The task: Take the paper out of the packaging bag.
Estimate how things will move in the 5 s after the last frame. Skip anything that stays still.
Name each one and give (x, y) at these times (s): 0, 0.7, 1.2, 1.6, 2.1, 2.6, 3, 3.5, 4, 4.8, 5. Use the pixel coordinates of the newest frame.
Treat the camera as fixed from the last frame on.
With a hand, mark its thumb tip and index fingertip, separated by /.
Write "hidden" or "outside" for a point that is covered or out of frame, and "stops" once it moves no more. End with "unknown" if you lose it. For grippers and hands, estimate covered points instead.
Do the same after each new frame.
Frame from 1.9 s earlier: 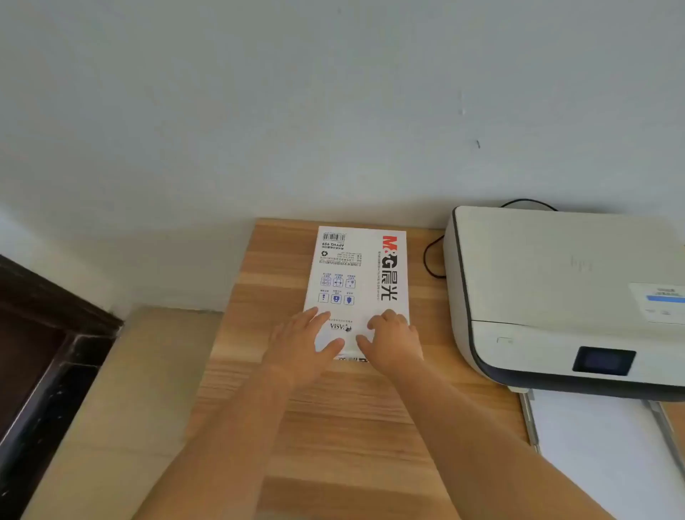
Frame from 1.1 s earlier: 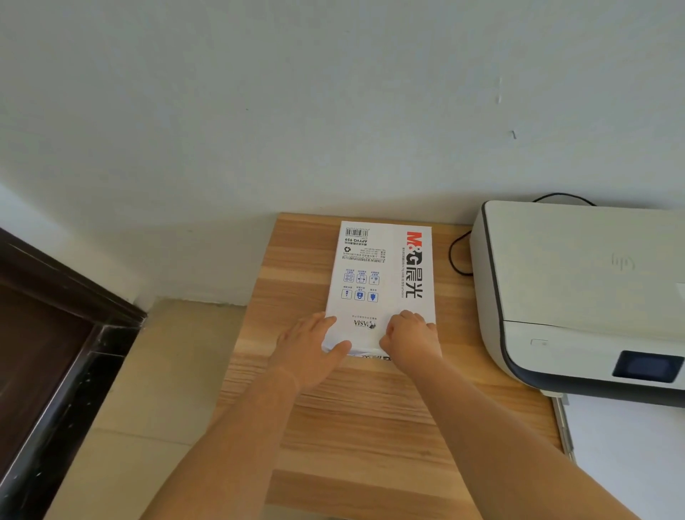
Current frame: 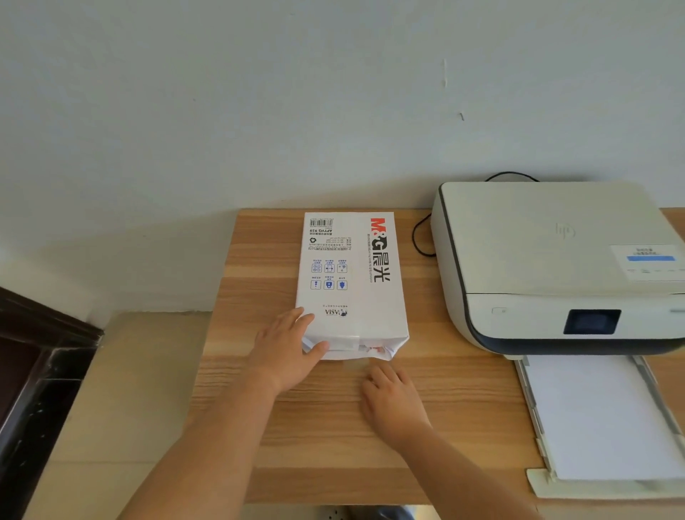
left hand: (325, 338)/(312, 309) (347, 340)/(338, 303) (356, 347)/(346, 302) (353, 351)/(348, 304) (348, 351)/(344, 311) (351, 321)/(349, 305) (330, 344)/(316, 317) (339, 368)/(341, 346) (333, 334)/(335, 325) (337, 329)/(335, 323) (336, 329)/(338, 323)
right hand: (366, 405)/(369, 403) (378, 346)/(399, 309) (397, 356)/(413, 323) (406, 360)/(418, 330) (399, 351)/(413, 327) (380, 341)/(395, 311) (368, 317)/(380, 297) (369, 315)/(376, 292) stops

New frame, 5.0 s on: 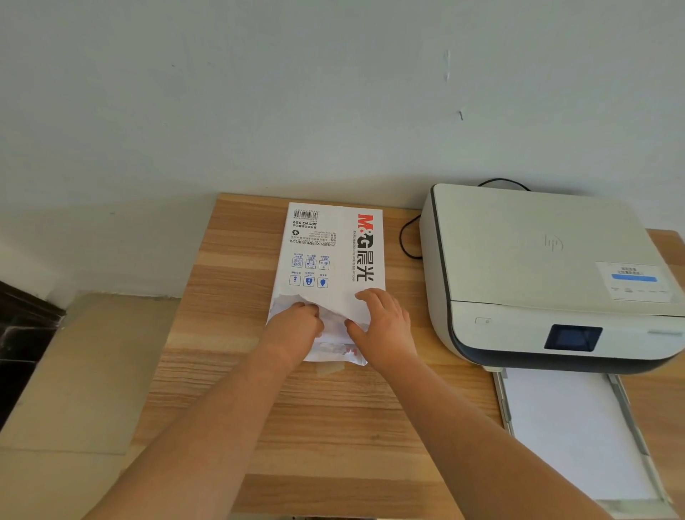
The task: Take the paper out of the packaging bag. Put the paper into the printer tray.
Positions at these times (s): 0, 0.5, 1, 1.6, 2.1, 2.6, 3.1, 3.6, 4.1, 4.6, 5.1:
white paper sheets: (331, 330) (329, 343) (326, 364) (328, 387) (330, 406) (325, 422) (322, 438) (318, 487) outside outside hidden
left hand: (312, 328)/(315, 322) (295, 359)/(309, 349) (285, 404)/(305, 382) (289, 444)/(310, 424) (285, 372)/(271, 361) (271, 368)/(269, 368) (265, 385)/(269, 365) (262, 435)/(264, 408) (244, 465)/(249, 431) outside/(235, 516) outside
right hand: (349, 320)/(358, 292) (351, 333)/(356, 300) (376, 361)/(386, 332) (382, 366)/(392, 353) (382, 390)/(377, 379) (386, 409)/(379, 402) (386, 406)/(377, 383) (385, 431)/(381, 412) (386, 462)/(380, 438) outside outside

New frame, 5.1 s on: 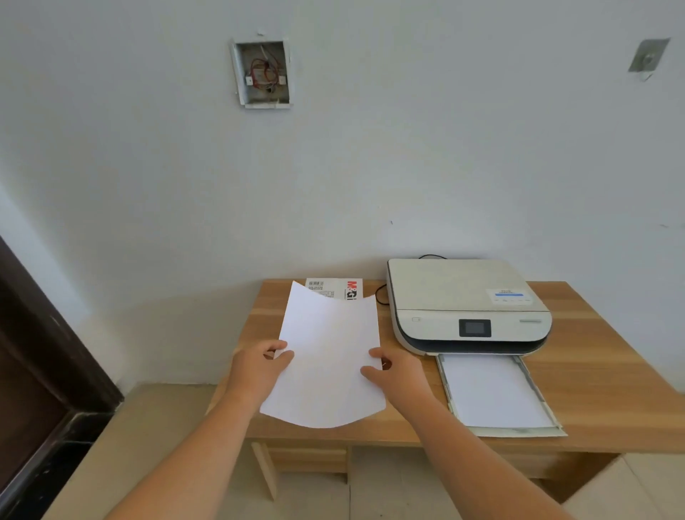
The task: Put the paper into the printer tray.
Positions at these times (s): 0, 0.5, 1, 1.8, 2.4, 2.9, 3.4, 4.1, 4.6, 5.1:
white paper sheets: (326, 357) (370, 318) (404, 320) (500, 325) (513, 332) (537, 357) (529, 384) (526, 411) (517, 409) (507, 400)
left hand: (290, 352)/(287, 344) (332, 319)/(328, 309) (366, 319)/(362, 307) (467, 333)/(454, 319) (479, 337)/(469, 325) (507, 361)/(493, 350) (501, 390)/(490, 378) (499, 419)/(490, 408) (493, 425)/(477, 415) (478, 410)/(464, 402)
right hand: (364, 366)/(372, 348) (413, 339)/(419, 316) (447, 339)/(454, 318) (551, 342)/(545, 320) (561, 349)/(556, 329) (583, 367)/(572, 347) (573, 394)/(563, 377) (575, 431)/(564, 416) (567, 431)/(557, 418) (552, 413)/(544, 401)

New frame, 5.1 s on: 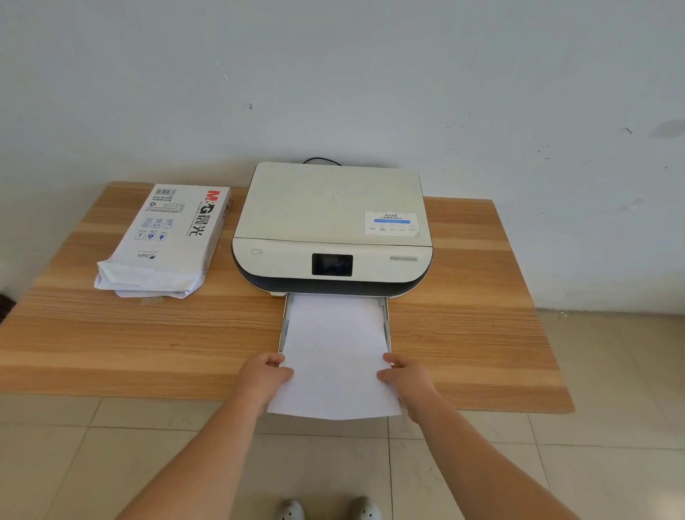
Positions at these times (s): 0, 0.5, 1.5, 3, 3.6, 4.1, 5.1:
white paper sheets: (335, 358) (338, 348) (335, 341) stops
left hand: (290, 373)/(284, 358) (290, 355)/(290, 337) (291, 337)/(294, 326) (307, 356)/(313, 327) (310, 363)/(316, 333) (308, 376)/(320, 345) (303, 375)/(317, 341)
right hand: (379, 376)/(384, 357) (387, 356)/(384, 337) (383, 336)/(378, 324) (355, 353)/(353, 327) (352, 361)/(352, 330) (355, 379)/(347, 345) (356, 382)/(348, 342)

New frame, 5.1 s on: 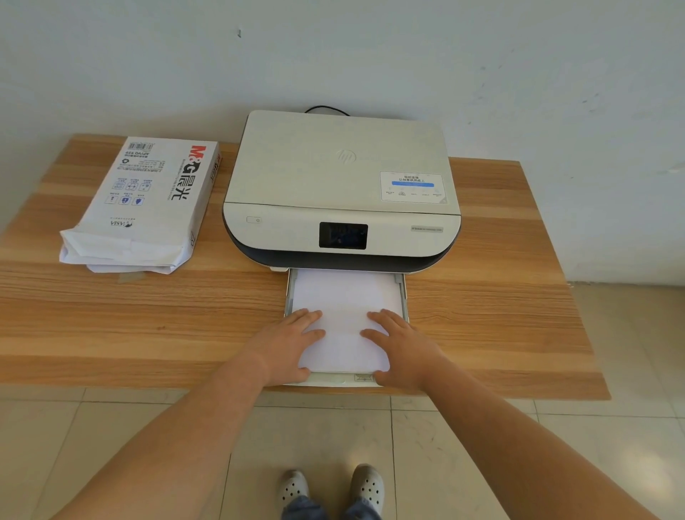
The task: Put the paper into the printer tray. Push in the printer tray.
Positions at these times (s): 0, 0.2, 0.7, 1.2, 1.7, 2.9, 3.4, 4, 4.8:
left hand: (312, 364)/(327, 324) (312, 365)/(327, 324) (312, 363)/(327, 325) (311, 365)/(327, 326) (303, 309)/(297, 289) (291, 298)/(286, 311) (291, 299)/(287, 309) stops
right hand: (372, 371)/(361, 326) (373, 370)/(362, 325) (373, 370)/(362, 325) (372, 370)/(362, 326) (407, 306)/(408, 301) (407, 306)/(406, 314) stops

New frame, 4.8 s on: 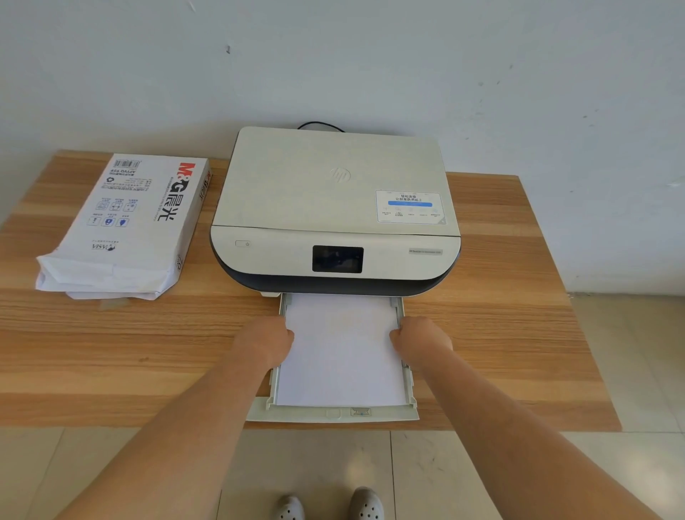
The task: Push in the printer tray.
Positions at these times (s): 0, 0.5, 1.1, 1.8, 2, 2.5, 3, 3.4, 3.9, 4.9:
white paper sheets: (341, 350) (341, 350) (341, 350) (341, 350) (341, 350) (341, 350) (341, 347) (341, 339) (340, 329) (339, 306)
printer paper tray: (340, 357) (341, 358) (341, 359) (341, 359) (340, 358) (341, 354) (341, 351) (340, 343) (340, 333) (338, 310)
left hand: (282, 325)/(279, 332) (283, 327)/(280, 332) (312, 359)/(307, 331) (314, 438)/(295, 376) (313, 436)/(293, 367) (315, 417)/(293, 360) (315, 410)/(298, 350) (312, 396)/(295, 336) (314, 373)/(296, 312) (312, 320)/(302, 256)
right hand: (406, 331)/(402, 336) (407, 334)/(402, 337) (377, 355)/(385, 335) (355, 430)/(370, 368) (355, 424)/(372, 365) (360, 412)/(371, 357) (361, 404)/(373, 344) (359, 385)/(375, 327) (359, 366)/(378, 305) (360, 322)/(375, 260)

